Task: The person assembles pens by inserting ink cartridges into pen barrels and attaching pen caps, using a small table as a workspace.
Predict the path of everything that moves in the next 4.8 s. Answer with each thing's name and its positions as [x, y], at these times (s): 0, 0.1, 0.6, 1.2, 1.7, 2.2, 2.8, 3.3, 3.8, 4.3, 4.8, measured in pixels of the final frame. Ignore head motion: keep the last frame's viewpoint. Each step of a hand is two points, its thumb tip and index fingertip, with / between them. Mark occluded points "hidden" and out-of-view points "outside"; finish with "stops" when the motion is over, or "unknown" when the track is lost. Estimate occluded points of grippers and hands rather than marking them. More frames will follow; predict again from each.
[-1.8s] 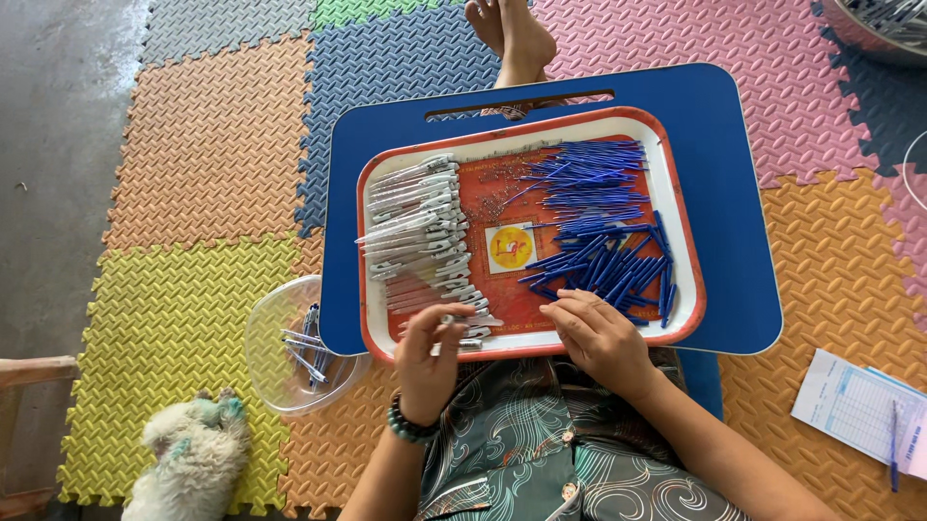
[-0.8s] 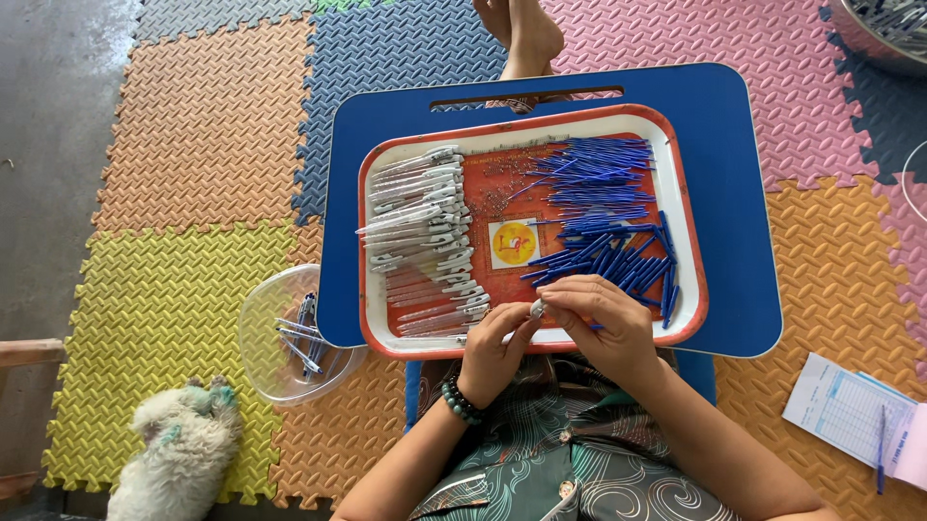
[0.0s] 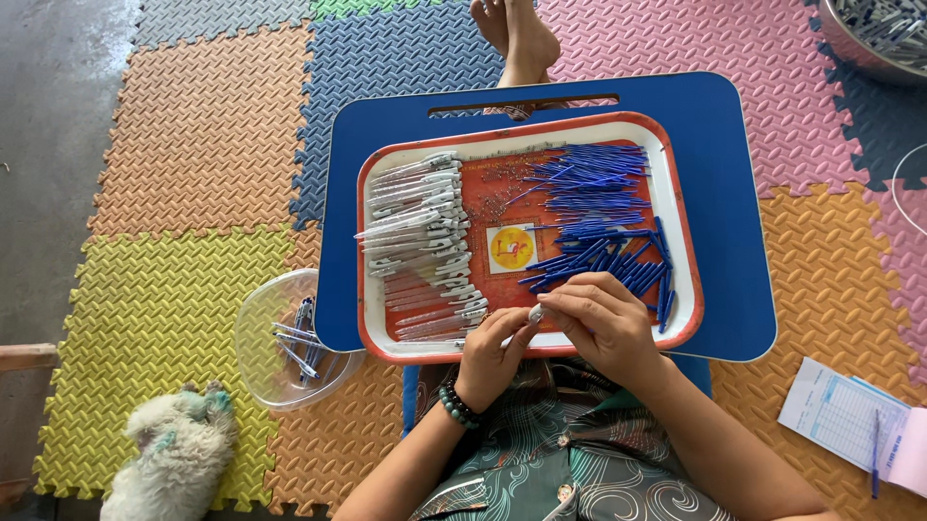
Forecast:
clear pen barrel with white clip: [530, 320] [530, 318] [520, 300] [524, 297] [532, 308] [514, 295] [524, 301] [532, 306] [535, 301] [534, 291] [532, 292]
thin blue ink cartridge: [565, 226] [565, 226] [561, 227] [551, 263] [540, 280] hidden hidden hidden hidden hidden hidden
blue pen cap: hidden hidden hidden hidden hidden hidden [582, 251] [555, 265] [548, 270] [546, 257] [546, 261]
left hand: [533, 324]/[536, 312] [532, 323]/[535, 312] [525, 317]/[525, 300] [526, 316]/[523, 295] [530, 323]/[530, 300] [520, 313]/[515, 287] [526, 318]/[525, 292] [531, 324]/[533, 299] [531, 322]/[534, 298] [524, 319]/[528, 296] [519, 316]/[525, 299]
right hand: [546, 310]/[541, 302] [546, 302]/[536, 294] [550, 224]/[556, 221] [563, 263]/[563, 254] [545, 259]/[545, 264] [573, 276]/[580, 269] [592, 248]/[595, 237] [571, 249]/[573, 247] [548, 255]/[548, 243] [549, 238]/[547, 241] [541, 251]/[542, 258]

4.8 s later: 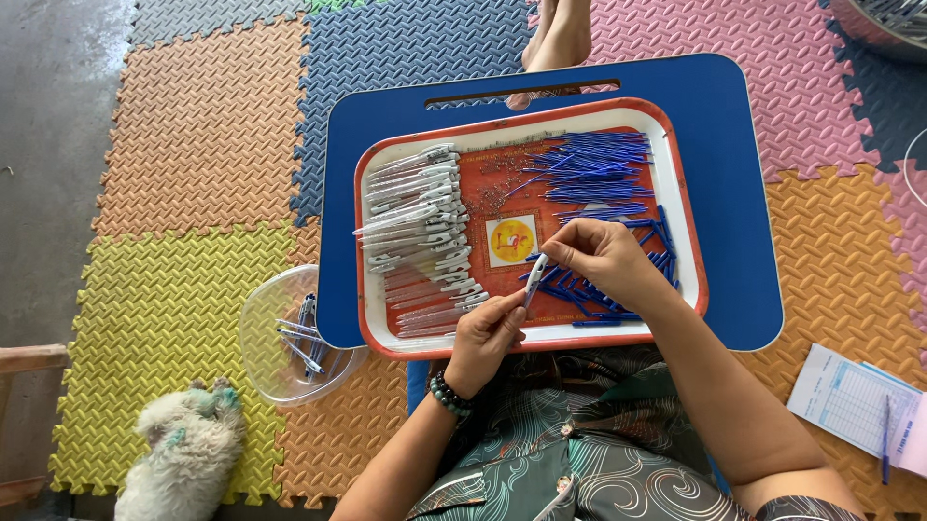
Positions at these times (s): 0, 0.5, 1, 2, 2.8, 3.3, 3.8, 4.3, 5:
clear pen barrel with white clip: [533, 285] [534, 284] [534, 282] [465, 298] hidden hidden hidden hidden hidden
clear pen barrel with white clip: hidden hidden hidden hidden [445, 328] [456, 317] [496, 313] [540, 295] [501, 287]
blue pen cap: [546, 253] [548, 252] [550, 250] [444, 262] hidden hidden hidden hidden hidden
left hand: [520, 310]/[526, 292] [519, 308]/[525, 291] [522, 309]/[528, 291] [468, 305]/[459, 286] [428, 335]/[425, 323] [445, 323]/[445, 316] [508, 321]/[504, 306] [531, 314]/[534, 301] [505, 298]/[506, 284]
right hand: [540, 243]/[542, 251] [545, 248]/[540, 250] [550, 234]/[548, 255] [546, 318]/[538, 308] [551, 323]/[534, 309] [540, 296]/[517, 278] [567, 298]/[549, 284] [545, 330]/[543, 314] [545, 282]/[532, 275]

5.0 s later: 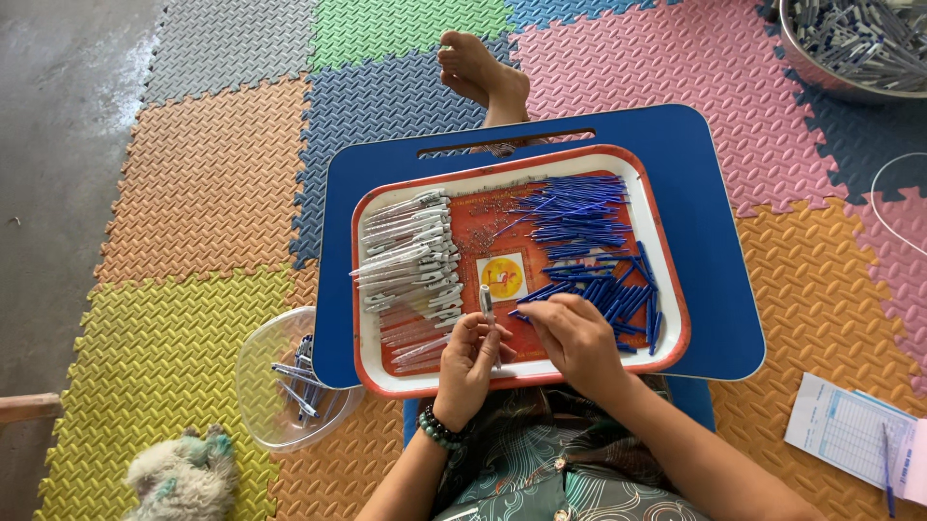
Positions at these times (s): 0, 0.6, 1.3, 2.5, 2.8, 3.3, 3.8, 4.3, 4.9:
clear pen barrel with white clip: [490, 321] [495, 325] [500, 324] [502, 320] [519, 321] [534, 332] [527, 337] [524, 334] [517, 320]
left hand: [494, 332]/[495, 319] [501, 338]/[498, 323] [508, 343]/[508, 329] [512, 342]/[505, 331] [521, 343]/[517, 330] [528, 346]/[532, 335] [526, 347]/[528, 337] [523, 349]/[524, 339] [517, 343]/[515, 331]
right hand: [530, 315]/[518, 309] [534, 366]/[532, 356] [532, 367]/[530, 354] [523, 359]/[520, 351] [557, 307]/[550, 292] [540, 305]/[533, 292] [541, 324]/[545, 299] [540, 326]/[534, 313] [601, 242]/[600, 233]

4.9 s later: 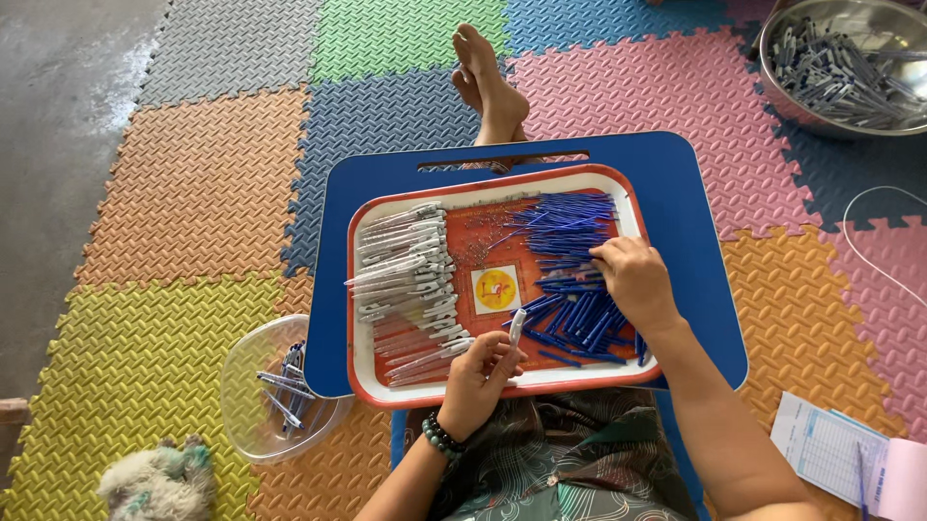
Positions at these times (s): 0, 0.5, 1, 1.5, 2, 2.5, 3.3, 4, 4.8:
thin blue ink cartridge: hidden hidden [578, 266] [568, 274] [572, 291] [567, 287] [526, 279] hidden hidden
right hand: [595, 261]/[594, 253] [605, 260]/[608, 255] [606, 267]/[611, 261] [611, 264]/[612, 262] [621, 273]/[618, 270] [607, 255]/[604, 252] [532, 256]/[534, 244] [540, 285]/[541, 277] [544, 313]/[541, 304]

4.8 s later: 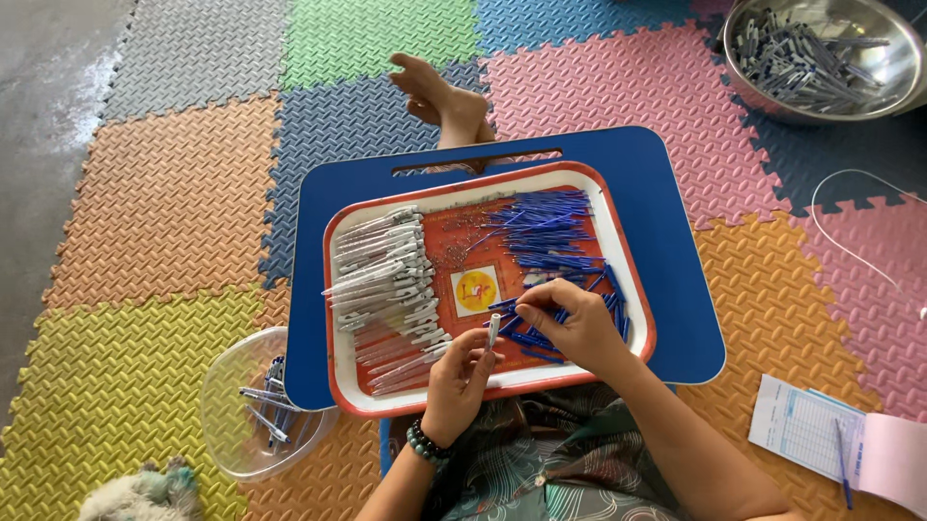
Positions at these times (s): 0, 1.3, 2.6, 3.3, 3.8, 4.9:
clear pen barrel with white clip: [491, 339] [498, 345] [498, 333] [498, 330] [510, 320] [501, 335]
blue pen cap: [511, 314] [509, 311] [514, 292] [511, 300] [526, 284] [515, 297]
left hand: [491, 356]/[490, 336] [494, 359]/[496, 338] [492, 353]/[498, 331] [490, 355]/[496, 332] [499, 346]/[508, 322] [492, 361]/[501, 338]
right hand: [522, 312]/[519, 304] [506, 328]/[499, 283] [508, 304]/[506, 261] [518, 291]/[510, 278] [534, 264]/[533, 256] [522, 282]/[513, 282]

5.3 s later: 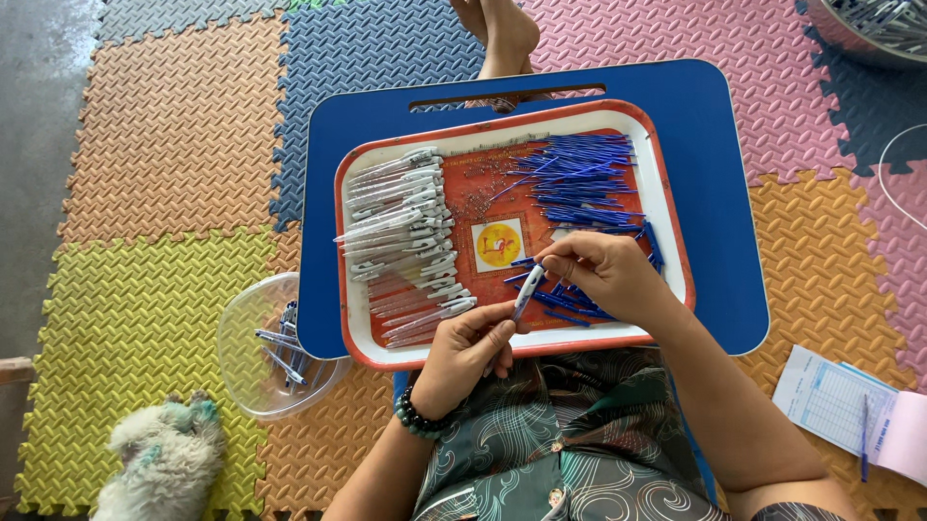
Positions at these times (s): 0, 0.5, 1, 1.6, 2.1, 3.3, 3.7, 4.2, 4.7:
clear pen barrel with white clip: [523, 298] [518, 306] [327, 277] [256, 323] hidden hidden hidden hidden hidden
clear pen barrel with white clip: hidden hidden hidden hidden hidden [450, 323] [508, 284] stops
blue pen cap: [543, 263] [539, 270] [322, 240] [233, 309] hidden hidden hidden hidden hidden
left hand: [511, 324]/[521, 303] [506, 326]/[519, 307] [329, 304]/[325, 278] [269, 326]/[259, 326] [367, 312]/[363, 299] [443, 329]/[445, 319] [507, 297]/[512, 281] stops
right hand: [545, 256]/[541, 262] [541, 266]/[533, 267] [680, 117]/[677, 123] [572, 228]/[538, 208] [571, 189]/[563, 177] [536, 231]/[533, 223] [542, 224]/[540, 199] [545, 217]/[539, 195] [529, 250]/[538, 244]

